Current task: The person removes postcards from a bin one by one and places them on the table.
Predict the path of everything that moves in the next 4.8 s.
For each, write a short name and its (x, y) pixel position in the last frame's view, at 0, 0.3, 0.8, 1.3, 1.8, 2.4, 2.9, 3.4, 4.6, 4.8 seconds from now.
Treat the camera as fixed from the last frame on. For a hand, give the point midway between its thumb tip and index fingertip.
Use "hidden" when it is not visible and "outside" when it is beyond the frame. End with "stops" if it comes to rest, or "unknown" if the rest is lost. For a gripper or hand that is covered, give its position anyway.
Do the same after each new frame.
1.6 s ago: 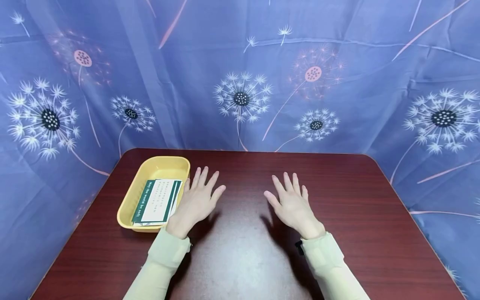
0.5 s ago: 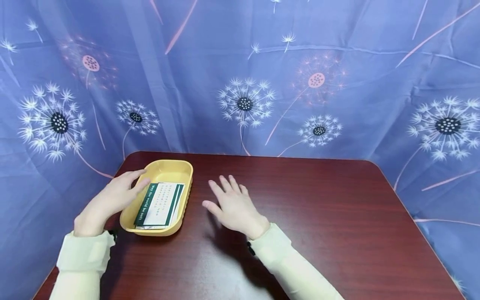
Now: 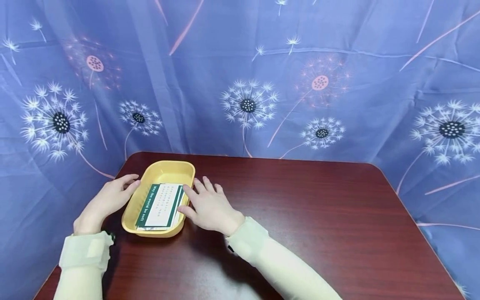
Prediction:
white postcard with green stripe: (161, 205) (161, 205) (161, 205) (161, 205) (153, 207) (154, 206) (155, 203) (161, 188) (204, 190) (210, 192)
left hand: (141, 178) (142, 182) (144, 185) (142, 187) (143, 190) stops
right hand: (183, 196) (170, 195) (161, 194) (157, 194) (160, 192) (161, 196) (165, 189) (169, 181) (217, 189) (222, 193)

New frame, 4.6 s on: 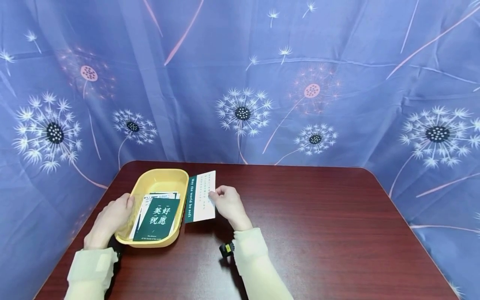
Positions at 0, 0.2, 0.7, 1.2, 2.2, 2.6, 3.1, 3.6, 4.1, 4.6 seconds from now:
white postcard with green stripe: (200, 197) (206, 199) (213, 207) (209, 211) (210, 215) stops
right hand: (213, 196) (218, 200) (223, 206) (224, 212) (226, 207) (222, 203) (192, 201) (162, 201) (168, 202) (160, 207)

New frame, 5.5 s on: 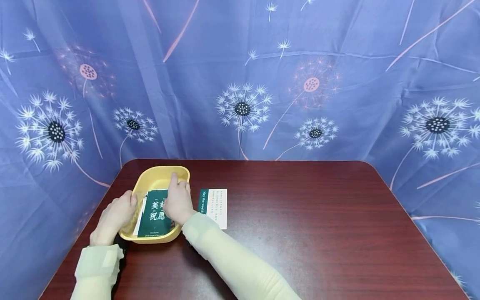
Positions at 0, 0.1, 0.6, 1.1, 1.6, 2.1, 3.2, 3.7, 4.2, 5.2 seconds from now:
dark green postcard with white characters: (157, 213) (156, 212) (154, 205) (182, 193) (209, 195) (230, 202) (226, 207) stops
right hand: (173, 186) (174, 184) (170, 182) (198, 171) (224, 178) (242, 185) (237, 190) (238, 189) (234, 185) (210, 193)

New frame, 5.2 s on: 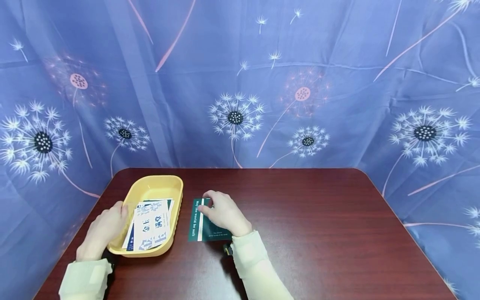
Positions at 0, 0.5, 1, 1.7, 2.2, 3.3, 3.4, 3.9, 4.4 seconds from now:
white postcard with light blue patterns: (151, 225) (151, 225) (151, 225) (143, 223) (142, 225) (148, 219) (150, 216) (187, 204) (219, 202)
right hand: (202, 202) (166, 220) (154, 231) (147, 224) (150, 218) (157, 208) (160, 205) (200, 195) (234, 201)

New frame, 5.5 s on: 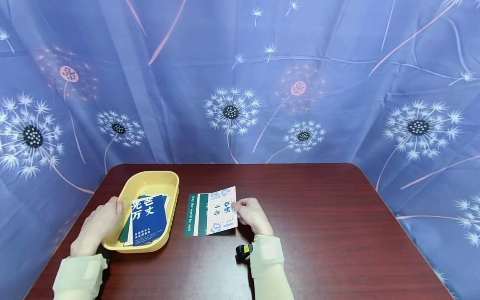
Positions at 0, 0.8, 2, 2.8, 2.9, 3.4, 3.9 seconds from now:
right hand: (234, 208) (236, 209) (233, 204) (184, 208) (175, 211) (164, 202) (151, 207)

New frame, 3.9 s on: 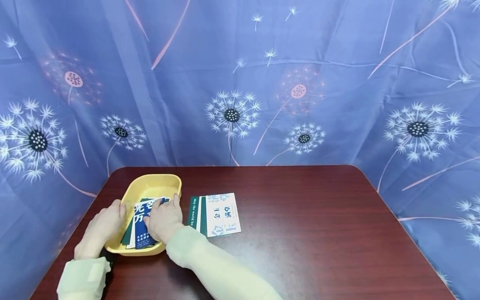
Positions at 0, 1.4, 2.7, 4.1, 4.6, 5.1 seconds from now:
dark blue postcard with white characters: (146, 223) (146, 222) (170, 200) (229, 212) stops
right hand: (153, 209) (155, 211) (180, 192) (240, 208) (240, 213) (242, 212)

